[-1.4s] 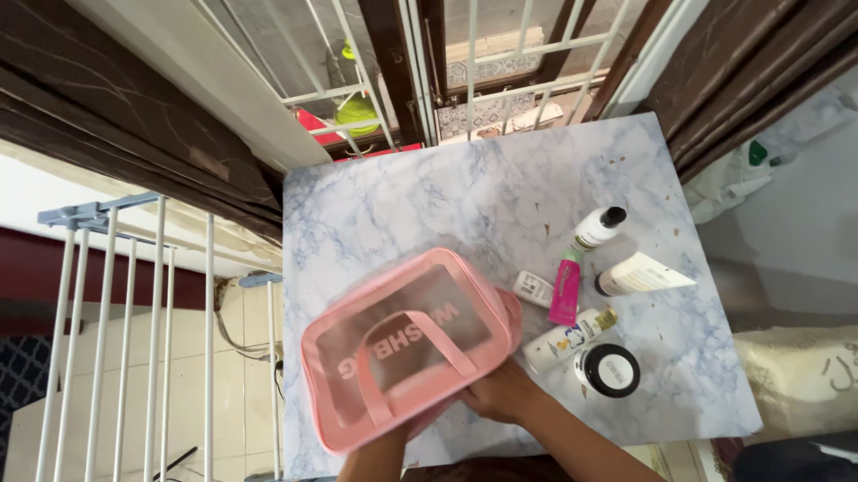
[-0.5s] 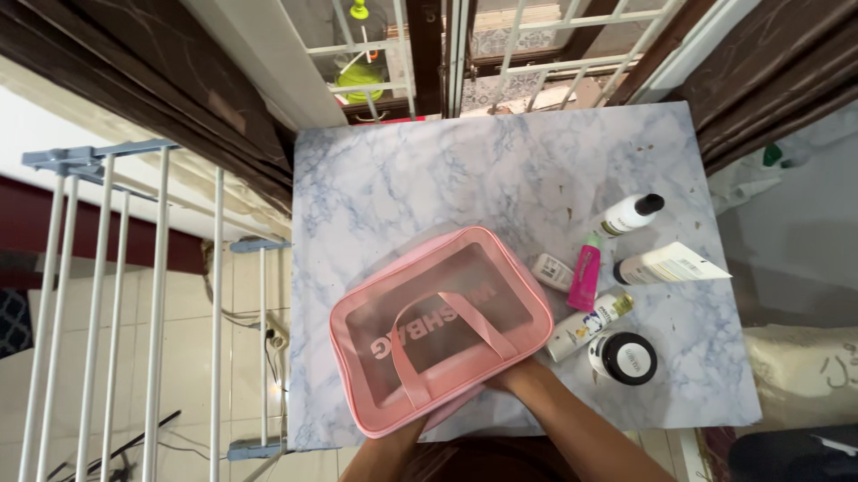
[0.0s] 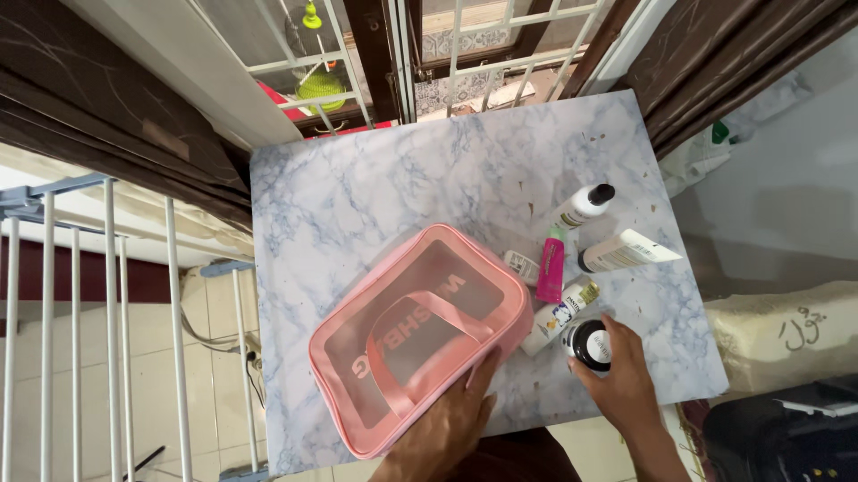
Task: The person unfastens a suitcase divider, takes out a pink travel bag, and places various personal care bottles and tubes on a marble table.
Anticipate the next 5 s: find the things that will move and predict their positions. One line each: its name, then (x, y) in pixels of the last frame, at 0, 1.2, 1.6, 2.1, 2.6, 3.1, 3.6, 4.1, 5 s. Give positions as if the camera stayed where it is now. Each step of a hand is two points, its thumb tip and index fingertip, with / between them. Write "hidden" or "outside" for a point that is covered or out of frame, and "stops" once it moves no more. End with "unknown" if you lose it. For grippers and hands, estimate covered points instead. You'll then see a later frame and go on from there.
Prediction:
pink translucent wash bag: (418, 340) (421, 358) (426, 361) (425, 359) (459, 336) (448, 344) (451, 327) (437, 313) (459, 301)
round jar with black lid: (593, 345) (513, 411) (444, 405) (429, 412) (397, 346) (455, 379) (537, 426) (550, 428) outside
left hand: (483, 394)/(485, 350) (412, 374)/(416, 346) (412, 371)/(418, 348) (425, 391)/(429, 360) (492, 389)/(504, 367) (477, 390)/(479, 362) (471, 382)/(474, 362) (529, 419)/(513, 389) (419, 388)/(431, 374)
right hand: (572, 361)/(605, 315) (489, 451)/(497, 395) (439, 441)/(431, 377) (444, 429)/(428, 362) (445, 362)/(443, 327) (481, 365)/(482, 342) (545, 426)/(557, 362) (555, 428)/(558, 359) (521, 446)/(514, 376)

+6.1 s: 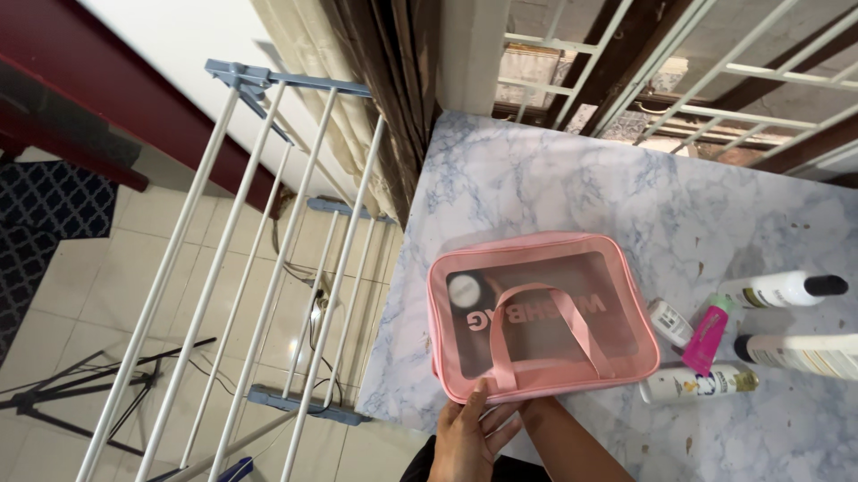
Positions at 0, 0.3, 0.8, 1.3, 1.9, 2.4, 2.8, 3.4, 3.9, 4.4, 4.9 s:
pink translucent wash bag: (540, 317) (510, 312) (497, 303) (482, 315) (480, 303) (479, 300) (491, 312) hidden hidden (472, 364) (467, 380)
white shampoo bottle with gold cap: (697, 383) (697, 383) (692, 351) (574, 406) (568, 407) (577, 392) (576, 379) (524, 304) (509, 303) (489, 327) (489, 327)
pink tube with green cap: (706, 336) (706, 336) (706, 336) (706, 336) (706, 336) (706, 336) (706, 336) (706, 336) (706, 336) (706, 336) (700, 373)
left hand: (477, 387)/(489, 379) (456, 386)/(465, 371) (531, 393)/(525, 375) (529, 376)/(543, 381) (545, 404)/(541, 386) (487, 355)/(506, 365) (491, 361)/(507, 369) unknown
right hand: (495, 355)/(492, 338) (519, 383)/(514, 369) (645, 392)/(623, 351) (540, 433)/(521, 409) (557, 382)/(550, 356) (586, 366)/(575, 350) (589, 357)/(588, 343) (517, 326)/(517, 308) (490, 363)/(482, 346) (519, 405)/(509, 390) (621, 372)/(612, 367)

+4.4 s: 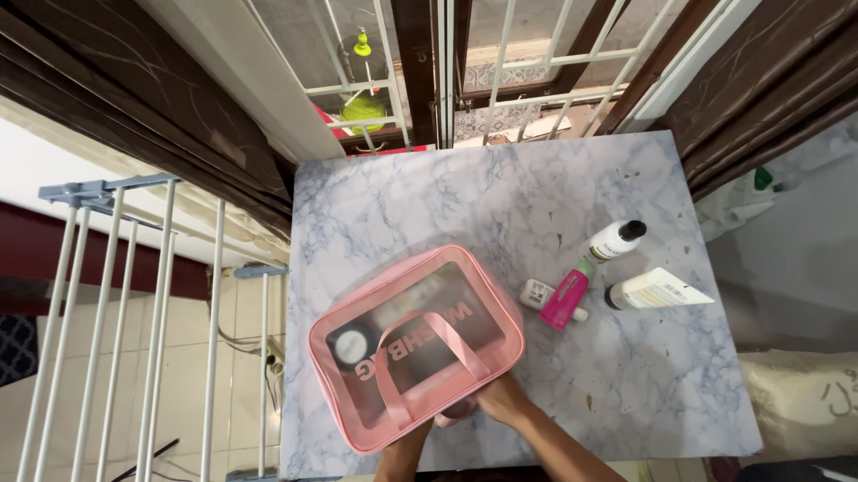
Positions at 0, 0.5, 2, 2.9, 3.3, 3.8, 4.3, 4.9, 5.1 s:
pink translucent wash bag: (416, 347) (412, 362) (404, 309) (415, 298) (429, 298) (439, 300) (445, 291) (459, 287) (458, 285)
round jar with black lid: (351, 347) (351, 347) (322, 293) (329, 286) (354, 292) (385, 292) (347, 271) (338, 264) (344, 268)
pink tube with green cap: (566, 296) (568, 308) hidden hidden hidden hidden (456, 299) stops
left hand: (431, 348)/(427, 344) (433, 359)/(428, 353) (417, 312)/(415, 305) (393, 308)/(391, 301) (403, 317)/(403, 309) (417, 331)/(415, 323) (450, 360)/(445, 340) (456, 352)/(450, 339) (458, 358)/(451, 335)
right hand: (467, 378)/(458, 366) (557, 330)/(552, 328) (416, 326)/(420, 317) (430, 313)/(433, 304) (447, 305)/(449, 295) (451, 303)/(453, 293) (434, 308)/(435, 299) (421, 301)/(422, 290) (430, 305)/(430, 294)

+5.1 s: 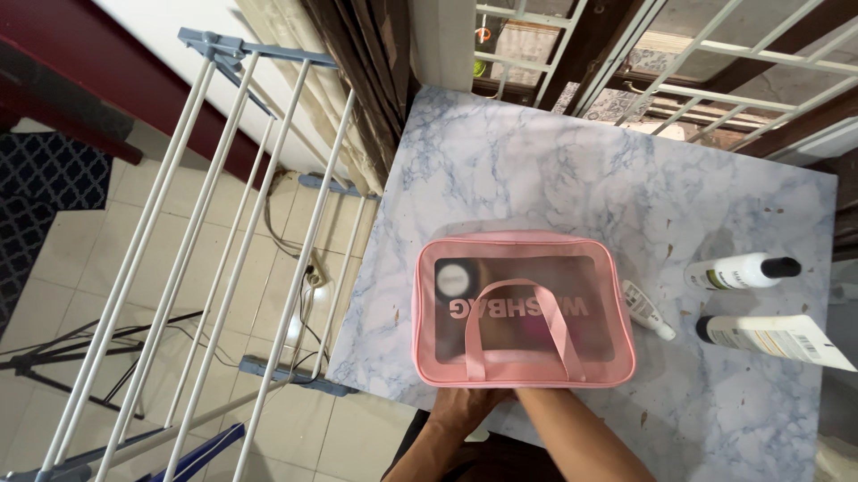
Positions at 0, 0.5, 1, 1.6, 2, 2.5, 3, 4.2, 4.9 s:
pink translucent wash bag: (523, 311) (508, 331) (500, 324) hidden hidden hidden hidden hidden hidden
round jar with black lid: (453, 280) (445, 306) stops
small white bottle with orange label: (645, 309) (645, 309) (645, 309) (618, 320) (625, 391) (588, 419) (579, 422) (562, 408) (547, 426)
right hand: (482, 324)/(482, 313) (537, 367)/(536, 356) (519, 336)/(519, 323) (604, 342)/(614, 309) (625, 398)/(612, 386) (586, 418)/(571, 414) (572, 415)/(560, 410) (579, 399)/(550, 398) (567, 415)/(539, 418)

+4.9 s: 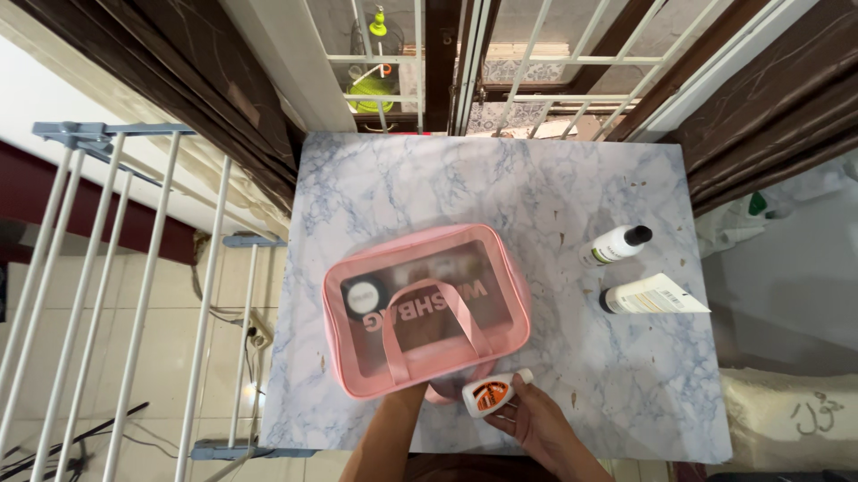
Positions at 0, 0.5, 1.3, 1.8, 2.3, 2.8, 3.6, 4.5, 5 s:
pink tube with green cap: hidden hidden hidden (384, 288) (388, 295) (398, 284) (416, 265) stops
small white bottle with orange label: (492, 394) (508, 406) (450, 372) (439, 327) (428, 282) (409, 286) (399, 252) stops
right hand: (520, 376)/(497, 382) (529, 389)/(504, 395) (479, 354)/(478, 327) (442, 302)/(444, 293) (436, 291)/(439, 280) (438, 294)/(439, 284) (439, 323)/(437, 311) (457, 369)/(454, 342) (446, 298)/(434, 264)

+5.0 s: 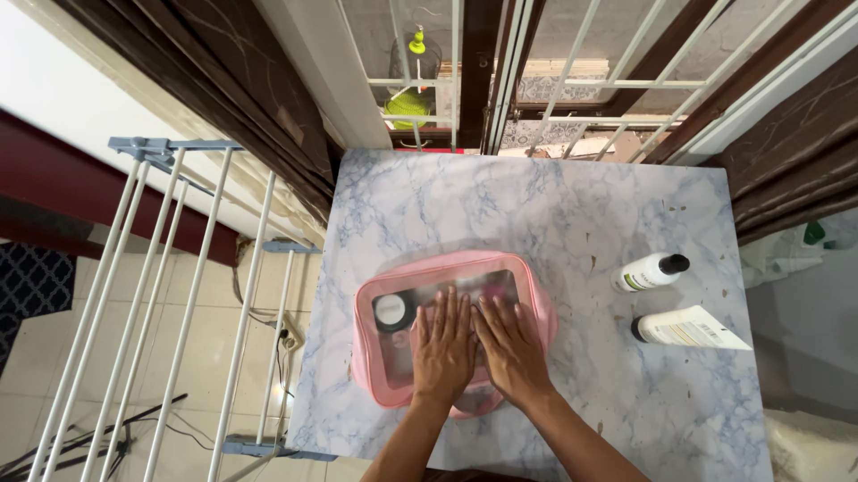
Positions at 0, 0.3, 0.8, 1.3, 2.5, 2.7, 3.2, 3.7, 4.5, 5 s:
pink translucent wash bag: (452, 329) (455, 324) (466, 317) (455, 328) (450, 363) (456, 359) (460, 364) (494, 411) (508, 449) (500, 417)
pink tube with green cap: (493, 288) (493, 288) (493, 288) (493, 288) (493, 288) (493, 288) (493, 288) (524, 353) (566, 444) hidden
small white bottle with orange label: (468, 296) (468, 296) (468, 296) (468, 296) (468, 296) (468, 296) (468, 296) hidden hidden (498, 419)
left hand: (474, 331)/(465, 295) (480, 330)/(469, 294) (478, 333)/(462, 293) (507, 364)/(493, 318) (500, 373)/(487, 329) (501, 375)/(486, 335) (474, 425)/(473, 375) (487, 403)/(477, 399) (507, 432)/(524, 427) (445, 404)/(449, 392)
right hand: (487, 341)/(476, 306) (500, 373)/(509, 338) (494, 332)/(507, 290) (521, 378)/(529, 337) (514, 375)/(515, 338) (510, 378)/(510, 339) (510, 427)/(513, 361) (580, 423)/(578, 374) (543, 469)/(540, 442) (512, 417)/(501, 364)

